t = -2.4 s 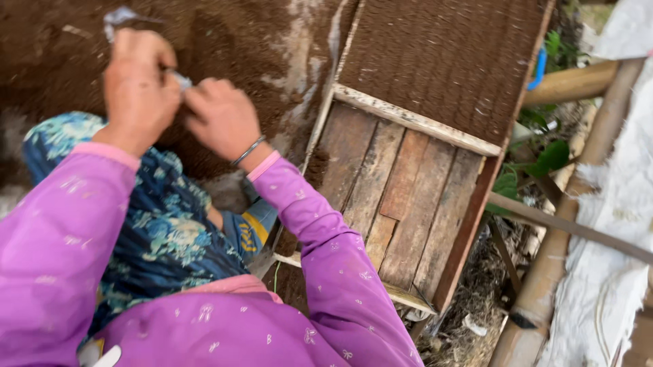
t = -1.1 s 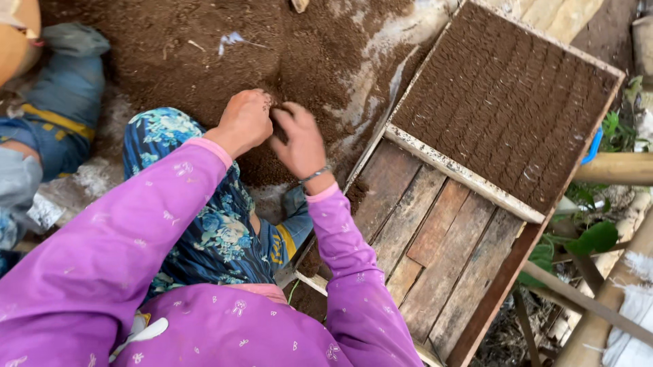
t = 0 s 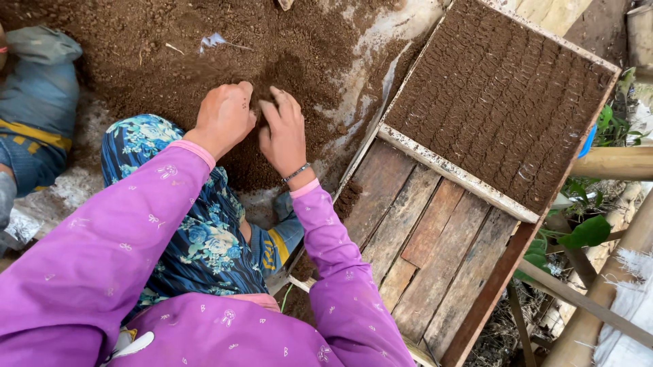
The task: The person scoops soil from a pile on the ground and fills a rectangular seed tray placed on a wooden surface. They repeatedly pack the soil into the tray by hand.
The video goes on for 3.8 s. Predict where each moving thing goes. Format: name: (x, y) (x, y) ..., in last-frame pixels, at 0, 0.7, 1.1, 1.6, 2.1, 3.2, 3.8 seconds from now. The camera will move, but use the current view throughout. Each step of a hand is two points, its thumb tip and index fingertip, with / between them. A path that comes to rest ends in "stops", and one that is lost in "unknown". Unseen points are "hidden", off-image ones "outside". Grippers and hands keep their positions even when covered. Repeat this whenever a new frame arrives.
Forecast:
small plastic seedling bag: (253, 105) (258, 112) (260, 114) (270, 127) (355, 175) (353, 181) hidden
left hand: (252, 115)/(244, 105) (250, 116)/(246, 115) (254, 113)/(246, 115) (262, 129)/(254, 128) (281, 115)/(273, 114) (206, 34)/(200, 38) (252, 85)/(236, 58)
right hand: (270, 129)/(259, 109) (262, 124)/(267, 105) (268, 74)/(278, 62) (268, 148)/(269, 121) (361, 181)/(356, 173) (356, 182)/(356, 175) outside

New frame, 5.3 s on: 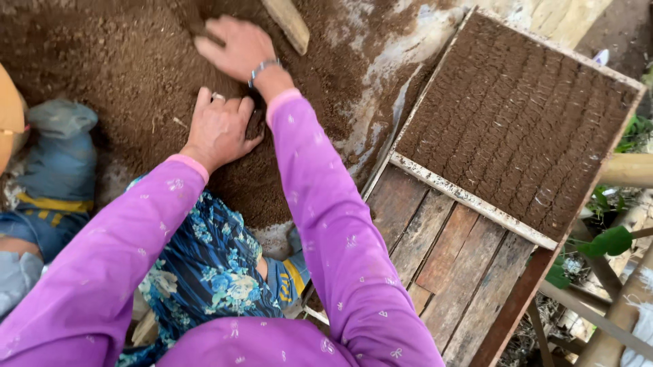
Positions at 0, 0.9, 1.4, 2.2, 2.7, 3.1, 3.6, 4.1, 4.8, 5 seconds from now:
flat wooden scraper: (288, 22) (235, 36) (204, 43) (327, 46) stops
small plastic seedling bag: hidden hidden hidden hidden (287, 135) (282, 162) (286, 177) (283, 163) stops
left hand: (267, 137)/(246, 115) (267, 159)/(261, 125) (274, 163)/(262, 136) (248, 132)/(250, 121) (263, 142)/(256, 129) (277, 170)/(270, 172) (276, 174)/(283, 171) (266, 161)/(288, 168) (277, 182)/(276, 170) (277, 178)/(274, 162)

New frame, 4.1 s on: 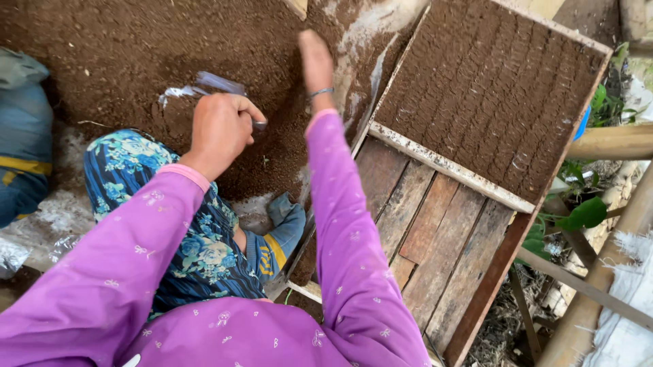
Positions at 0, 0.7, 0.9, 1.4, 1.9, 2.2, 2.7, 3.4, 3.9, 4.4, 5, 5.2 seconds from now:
small plastic seedling bag: (258, 124) (256, 125) (258, 127) (251, 125) (246, 127) (256, 124) (317, 150) hidden hidden hidden hidden hidden
small plastic seedling bag: hidden hidden hidden hidden hidden hidden hidden hidden hidden (232, 75) (257, 84) (252, 90)
left hand: (240, 122)/(264, 130) (254, 148)/(252, 136) (254, 143)/(250, 128) (250, 131)/(238, 125) (245, 124)/(234, 132) (245, 133)/(240, 134) (283, 141)/(261, 126) (214, 92)/(227, 71) (219, 97)/(224, 72) (232, 97)/(214, 89) (263, 93)/(248, 99) (256, 91)/(245, 108)
right hand: (306, 27)/(313, 23) (311, 107)/(293, 99) (263, 154)/(260, 137) (254, 142)/(259, 138) (267, 118)/(277, 108) (265, 145)/(264, 127) (315, 160)/(319, 144) (306, 119)/(304, 107) (236, 85)/(228, 81) (238, 96)/(254, 99) (251, 102)/(261, 102) (259, 104)/(265, 101)

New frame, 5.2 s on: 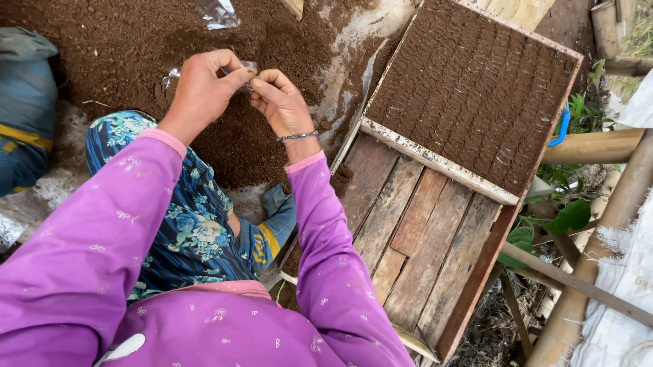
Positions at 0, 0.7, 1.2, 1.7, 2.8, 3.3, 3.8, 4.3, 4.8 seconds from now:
small plastic seedling bag: (249, 74) (253, 92) (254, 119) (255, 117) (248, 104) (250, 108) (255, 107) (309, 136) (340, 167)
small plastic seedling bag: (217, 12) (217, 12) (217, 12) (217, 12) (217, 12) (217, 12) (217, 12) (210, 44) (204, 69)
left hand: (253, 75)/(243, 90) (244, 101)/(238, 108) (244, 118)/(250, 116) (244, 114)/(258, 119) (237, 104)/(225, 107) (242, 115)/(235, 112) (244, 116)/(237, 110) (278, 95)/(263, 93) (198, 43)/(185, 58)
right hand: (256, 89)/(261, 87) (257, 114)/(262, 118) (260, 135)/(263, 129) (278, 67)/(274, 61) (268, 111)/(279, 105) (260, 132)/(252, 115) (264, 126)/(266, 112) (309, 151)/(314, 132) (341, 173)/(342, 164)

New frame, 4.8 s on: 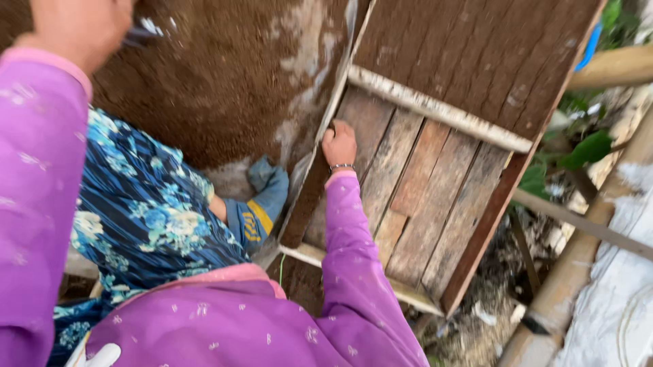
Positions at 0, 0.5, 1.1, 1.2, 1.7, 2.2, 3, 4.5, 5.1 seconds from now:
stack of small clear plastic bags: (150, 28) (150, 28) (150, 28) (150, 28) (150, 28) (150, 28) (150, 28) hidden (164, 29)
small plastic seedling bag: (143, 31) (205, 77) (210, 77) (205, 55) (210, 82) (210, 87) (190, 83) (333, 119) hidden
left hand: outside/(118, 19) (195, 78)/(209, 44) (215, 69)/(209, 84) (208, 62)/(196, 76) (197, 80)/(219, 86) (216, 110)/(215, 102) (188, 81)/(181, 90) (167, 28)/(152, 32) (166, 45)/(162, 20)
right hand: (333, 134)/(334, 123) (227, 75)/(217, 64) (225, 92)/(229, 101) (236, 91)/(222, 72) outside (273, 33)/(251, 30) (239, 81)/(243, 70) (335, 126)/(337, 121) (205, 70)/(226, 20)

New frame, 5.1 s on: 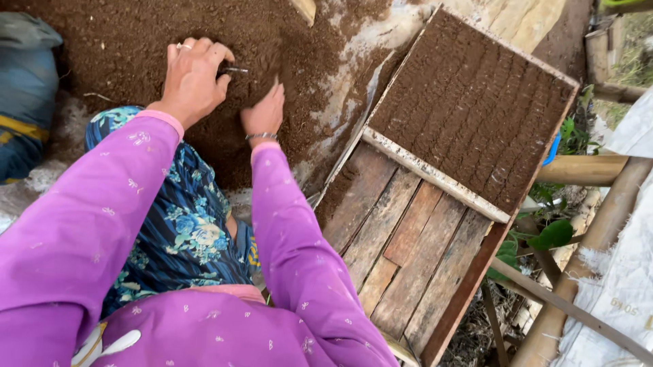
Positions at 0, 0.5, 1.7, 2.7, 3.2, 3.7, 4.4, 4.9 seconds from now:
small plastic seedling bag: hidden hidden (262, 80) (249, 99) (263, 112) (271, 121) (254, 113) (266, 126)
left hand: (230, 81)/(233, 63) (225, 84)/(236, 61) (261, 96)/(251, 91) (234, 101)/(252, 106) (259, 130)/(259, 125) (265, 132)/(269, 116) (248, 117)/(243, 120) (260, 127)/(252, 125)
right hand: (250, 106)/(279, 72) (243, 79)/(238, 79) (266, 92)/(277, 100) (313, 27)/(318, 29) (325, 76)/(305, 69) (266, 140)/(269, 123) (298, 106)/(288, 97) (264, 134)/(263, 111)

